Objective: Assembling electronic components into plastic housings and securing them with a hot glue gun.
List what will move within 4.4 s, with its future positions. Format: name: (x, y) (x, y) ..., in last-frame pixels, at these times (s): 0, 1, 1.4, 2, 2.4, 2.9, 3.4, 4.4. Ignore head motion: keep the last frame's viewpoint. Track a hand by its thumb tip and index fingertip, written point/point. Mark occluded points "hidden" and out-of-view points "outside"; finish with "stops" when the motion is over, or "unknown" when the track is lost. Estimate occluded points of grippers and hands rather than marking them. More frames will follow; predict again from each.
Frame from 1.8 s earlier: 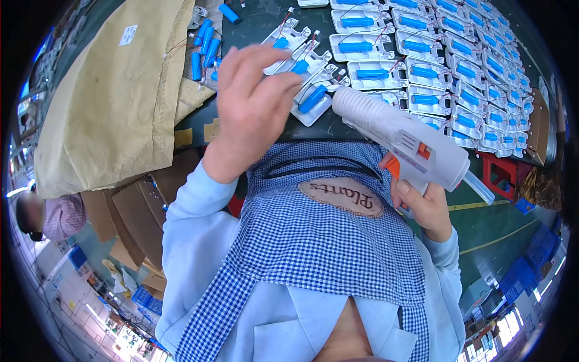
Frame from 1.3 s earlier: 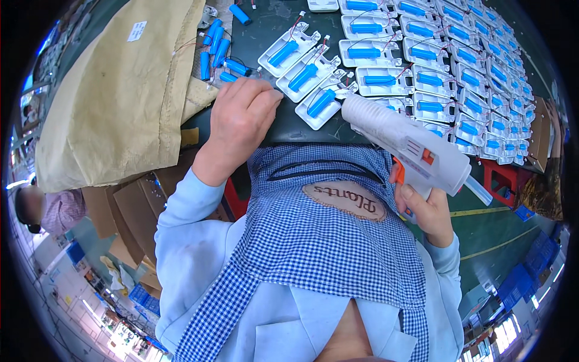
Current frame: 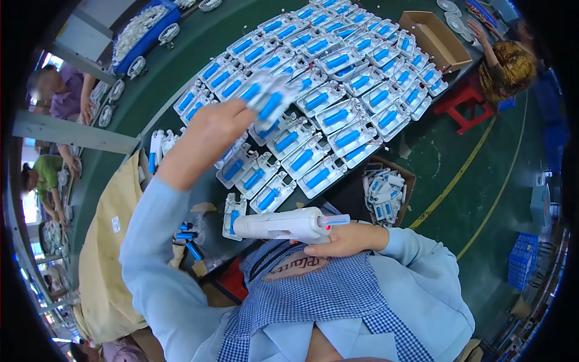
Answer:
white hot glue gun: (285, 225) (310, 203) (309, 203) (307, 206) (309, 209) (309, 206) (273, 184) (198, 162)
white plastic housing: (190, 146) (190, 146) (190, 153) (210, 207) stops
white plastic housing: (170, 142) (170, 142) (171, 152) (195, 196) stops
white plastic housing: (157, 145) (157, 145) (157, 145) (157, 145) (164, 141) (182, 176) (180, 191) (180, 191)
left hand: (239, 126)/(247, 119) (188, 167)/(178, 157) (196, 170)/(190, 164) (175, 179)/(174, 168) (165, 147)/(157, 144) (184, 178)/(178, 168) (154, 169)/(151, 166) (149, 165)/(148, 161)
right hand: (308, 257)/(293, 243) (327, 238)/(316, 227) (324, 237)/(316, 228) (319, 239)/(314, 226) (322, 242)/(316, 228) (322, 239)/(313, 223) (290, 237)/(288, 196) (218, 188)/(226, 184)

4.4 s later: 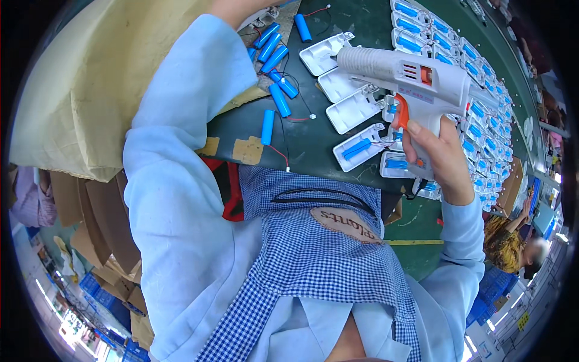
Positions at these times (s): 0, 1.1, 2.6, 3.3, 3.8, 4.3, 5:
white hot glue gun: (414, 80) (422, 78) (429, 125) (430, 120) (432, 139) stops
blue battery with wires: (303, 28) (307, 32) (343, 80) stops
blue battery with wires: (280, 100) (280, 100) (280, 100) (280, 100) (280, 100) (280, 100) (275, 112)
left hand: outside (314, 16)/(298, 13) (356, 64)/(359, 63) (286, 74)/(292, 69) (291, 74)/(303, 66) (277, 85)/(287, 77) (285, 112)/(301, 108)
right hand: (411, 124)/(401, 120) (420, 118)/(407, 120) (422, 171)/(413, 149) (422, 161)/(411, 161) (429, 184)/(418, 168) (421, 185)/(412, 180) (426, 185)/(411, 180)

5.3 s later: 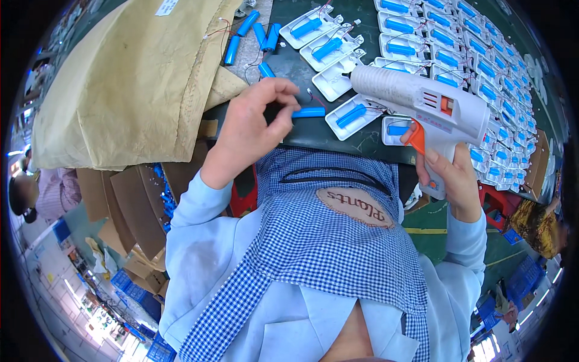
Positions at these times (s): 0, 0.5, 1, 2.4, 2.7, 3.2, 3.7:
blue battery with wires: (308, 112) (305, 105) (302, 99) (337, 76) stops
left hand: (290, 110)/(294, 93) (305, 121)/(316, 105) (305, 83)/(303, 77) (321, 80)/(323, 72) (310, 110)/(317, 101) (310, 95)/(316, 84) (309, 87)/(313, 75)
right hand: (431, 150)/(415, 149) (431, 155)/(417, 131) (431, 153)/(418, 150) (432, 151)/(417, 147) (430, 147)/(417, 148) (431, 157)/(416, 148) (433, 154)/(417, 141)

